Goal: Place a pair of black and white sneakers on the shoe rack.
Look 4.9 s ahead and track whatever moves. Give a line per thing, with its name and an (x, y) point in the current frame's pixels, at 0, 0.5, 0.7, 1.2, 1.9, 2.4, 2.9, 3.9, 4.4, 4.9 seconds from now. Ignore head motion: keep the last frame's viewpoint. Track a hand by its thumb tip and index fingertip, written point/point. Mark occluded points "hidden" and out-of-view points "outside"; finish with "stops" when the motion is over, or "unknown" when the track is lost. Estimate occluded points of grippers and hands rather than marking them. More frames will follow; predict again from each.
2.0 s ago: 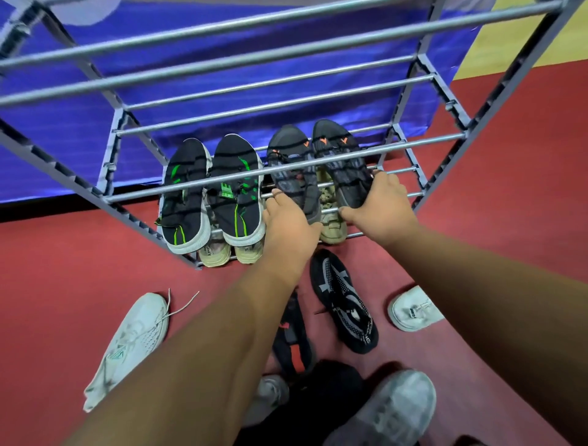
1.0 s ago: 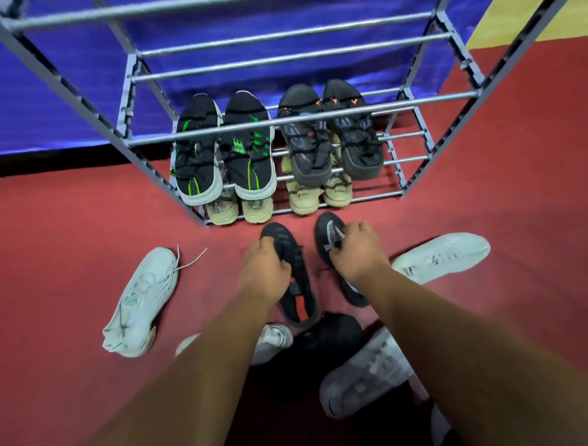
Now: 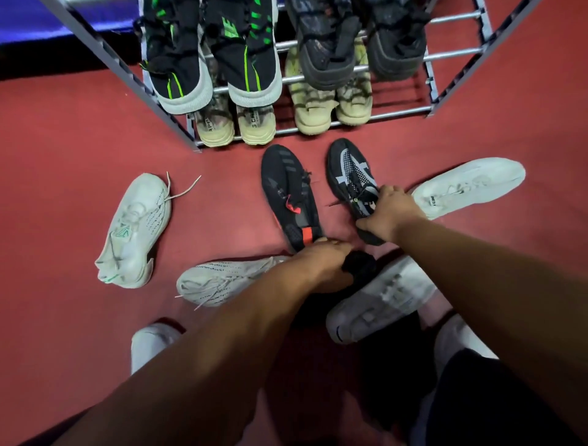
black and white patterned sneaker: (356, 189) (362, 189) (359, 193) (352, 202) (369, 224) (357, 196) (353, 192) (336, 244) (88, 382) outside
black and white patterned sneaker: (338, 280) (304, 215) (288, 159) (272, 225) (327, 177) (406, 186) (405, 183) (416, 206) (428, 268) outside
left hand: (348, 278)/(352, 255) (290, 220)/(317, 183) (268, 184)/(293, 141) (274, 260)/(261, 231) (360, 210)/(317, 189) (392, 237)/(342, 203) (369, 246)/(338, 199) (360, 252)/(334, 249) (212, 396)/(191, 311) outside
right hand: (357, 222)/(385, 197) (361, 217)/(384, 196) (356, 219)/(382, 202) (339, 225)/(375, 196) (351, 168)/(347, 190) (411, 182)/(419, 184) (391, 232)/(426, 180) (405, 241)/(431, 218) (405, 333)/(491, 344) outside

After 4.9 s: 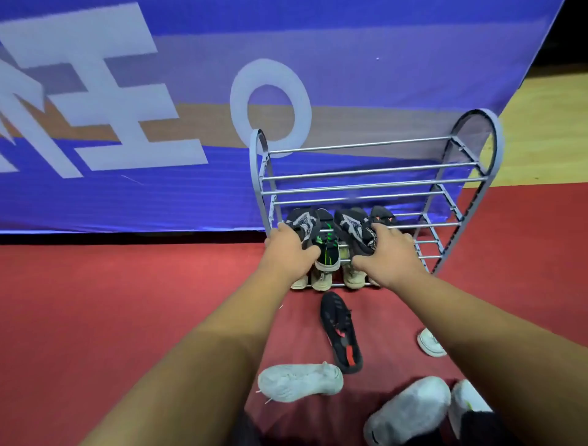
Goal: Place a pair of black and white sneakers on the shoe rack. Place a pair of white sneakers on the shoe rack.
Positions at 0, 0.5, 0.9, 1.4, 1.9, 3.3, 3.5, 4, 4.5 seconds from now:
black and white patterned sneaker: (301, 227) (296, 202) (292, 202) (292, 202) (290, 211) hidden hidden hidden hidden
black and white patterned sneaker: (356, 232) (336, 203) (327, 201) (328, 204) (330, 209) hidden hidden hidden hidden
white sneaker with black heel lettering: (408, 412) (408, 412) (408, 412) (408, 412) (408, 412) (410, 412) (410, 410) (381, 360) (345, 338)
white sneaker with green accents and loose laces: (300, 382) (300, 382) (300, 382) (300, 382) (300, 382) (300, 382) (300, 382) (300, 382) (298, 360)
left hand: (317, 248)/(291, 243) (308, 224)/(285, 208) (305, 221)/(281, 207) (302, 221)/(285, 209) (304, 292)/(293, 283) (386, 421)/(369, 399) (385, 427)/(373, 415) (361, 397)/(362, 389) (314, 362)/(306, 380)
right hand: (350, 258)/(369, 237) (329, 225)/(350, 207) (318, 220)/(342, 202) (321, 227)/(344, 207) (349, 285)/(353, 271) (415, 396)/(424, 405) (415, 407)/(425, 428) (394, 361)/(390, 359) (360, 334)/(354, 331)

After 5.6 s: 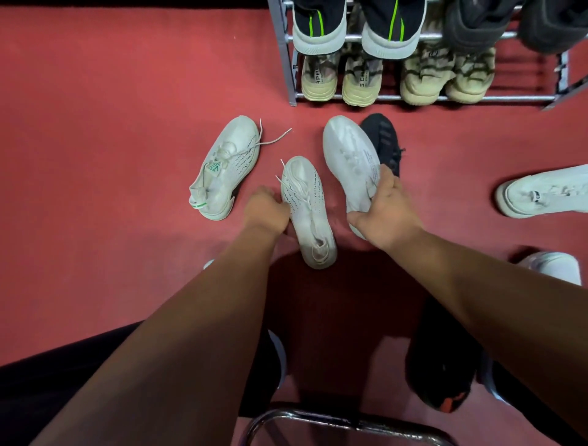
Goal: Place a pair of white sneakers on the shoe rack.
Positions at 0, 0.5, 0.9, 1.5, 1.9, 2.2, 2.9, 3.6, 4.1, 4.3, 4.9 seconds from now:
white sneaker with black heel lettering: (355, 170) (341, 181) (348, 183) (350, 186) (356, 186) (356, 186) (356, 186) (356, 186) (356, 186) (356, 186) (349, 181)
white sneaker with black heel lettering: (549, 192) (549, 192) (549, 192) (549, 192) (549, 192) (565, 193) (458, 193) (431, 194) (372, 144) (306, 170) (295, 176)
white sneaker with green accents and loose laces: (309, 211) (305, 208) (308, 207) (302, 202) (312, 235) stops
left hand: (288, 207)/(286, 205) (343, 234)/(299, 214) (325, 241)/(289, 222) (319, 249)/(298, 239) (333, 214)/(321, 192) (421, 205)/(418, 188) (416, 213)/(419, 208) (324, 213)/(328, 202) (295, 193)/(307, 186) (297, 185)/(303, 190) (317, 213)/(273, 196)
right hand: (348, 215)/(384, 169) (337, 225)/(371, 182) (347, 224)/(376, 183) (348, 240)/(382, 178) (405, 209)/(416, 194) (502, 217)/(531, 198) (458, 246)/(454, 234) (399, 230)/(446, 211) (357, 188)/(396, 153) (301, 208)/(322, 176) (339, 230)/(371, 175)

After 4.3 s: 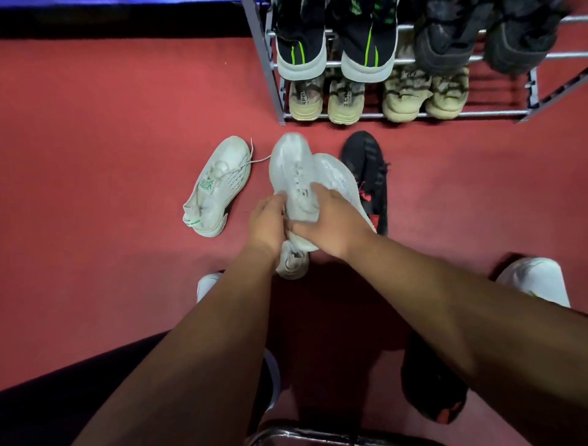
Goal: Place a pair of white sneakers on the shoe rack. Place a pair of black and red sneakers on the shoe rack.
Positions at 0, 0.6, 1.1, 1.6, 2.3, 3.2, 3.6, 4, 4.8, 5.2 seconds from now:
white sneaker with black heel lettering: (342, 189) (337, 195) (351, 193) (527, 104) outside outside outside outside stops
white sneaker with black heel lettering: (296, 186) (285, 191) (281, 184) (356, 112) outside outside outside stops
black sneaker with red heel tab: (433, 371) (433, 371) (433, 371) (433, 371) (433, 371) (433, 371) (433, 371) (433, 371) (433, 371) (446, 349)
left hand: (286, 200)/(293, 205) (307, 226)/(265, 211) (301, 216)/(278, 216) (357, 181)/(304, 171) outside outside outside (358, 112)/(348, 128) (361, 293)/(353, 295) (363, 280)/(357, 286)
right hand: (290, 223)/(310, 192) (330, 242)/(357, 189) (354, 229)/(380, 179) (522, 185)/(556, 141) outside outside outside (478, 98)/(504, 83) (420, 296)/(453, 273) (424, 292)/(460, 272)

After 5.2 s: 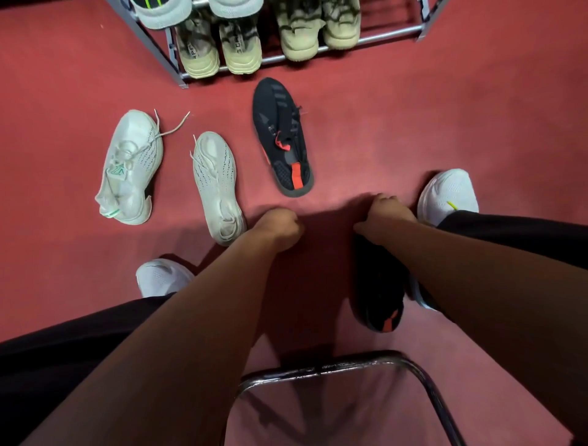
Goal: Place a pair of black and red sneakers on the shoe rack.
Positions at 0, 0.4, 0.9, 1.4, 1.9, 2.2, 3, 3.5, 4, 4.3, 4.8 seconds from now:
black sneaker with red heel tab: (283, 137) (283, 137) (281, 136) (281, 131) (279, 124) (269, 134) hidden hidden hidden hidden hidden
black sneaker with red heel tab: (379, 271) (360, 187) (357, 175) (339, 118) (340, 114) (351, 116) hidden hidden hidden hidden hidden
left hand: (296, 229)/(293, 236) (289, 200)/(292, 204) (290, 200)/(289, 179) (304, 175)/(263, 151) (318, 169)/(253, 147) (299, 175)/(235, 156) unknown
right hand: (354, 226)/(385, 200) (350, 139)/(364, 129) (341, 222)/(384, 190) (330, 168)/(373, 128) (333, 168)/(376, 124) (343, 160)/(385, 120) unknown

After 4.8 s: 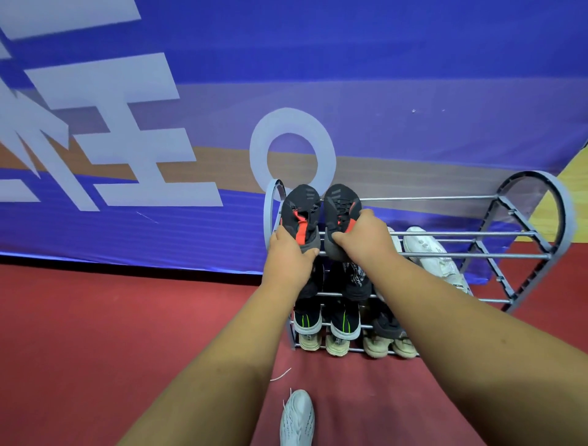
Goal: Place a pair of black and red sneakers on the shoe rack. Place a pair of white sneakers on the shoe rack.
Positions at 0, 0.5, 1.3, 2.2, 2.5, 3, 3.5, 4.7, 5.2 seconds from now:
white sneaker with green accents and loose laces: (251, 403) (251, 403) (240, 399) (288, 429) (320, 431) (312, 434) (316, 431) (480, 355) (475, 206)
white sneaker with green accents and loose laces: (297, 420) (297, 420) (296, 445) (320, 416) (298, 403) (281, 422) (282, 417) (380, 309) (391, 205)
left hand: (315, 249)/(290, 230) (283, 301)/(271, 307) (241, 439)/(209, 426) outside outside outside/(266, 441) outside/(256, 435) (404, 413)/(363, 377) (429, 246)/(383, 228)
right hand: (336, 234)/(357, 225) (332, 283)/(345, 271) outside outside/(330, 429) outside/(308, 414) outside/(310, 440) outside/(335, 444) (502, 442)/(526, 415) (481, 246)/(508, 234)

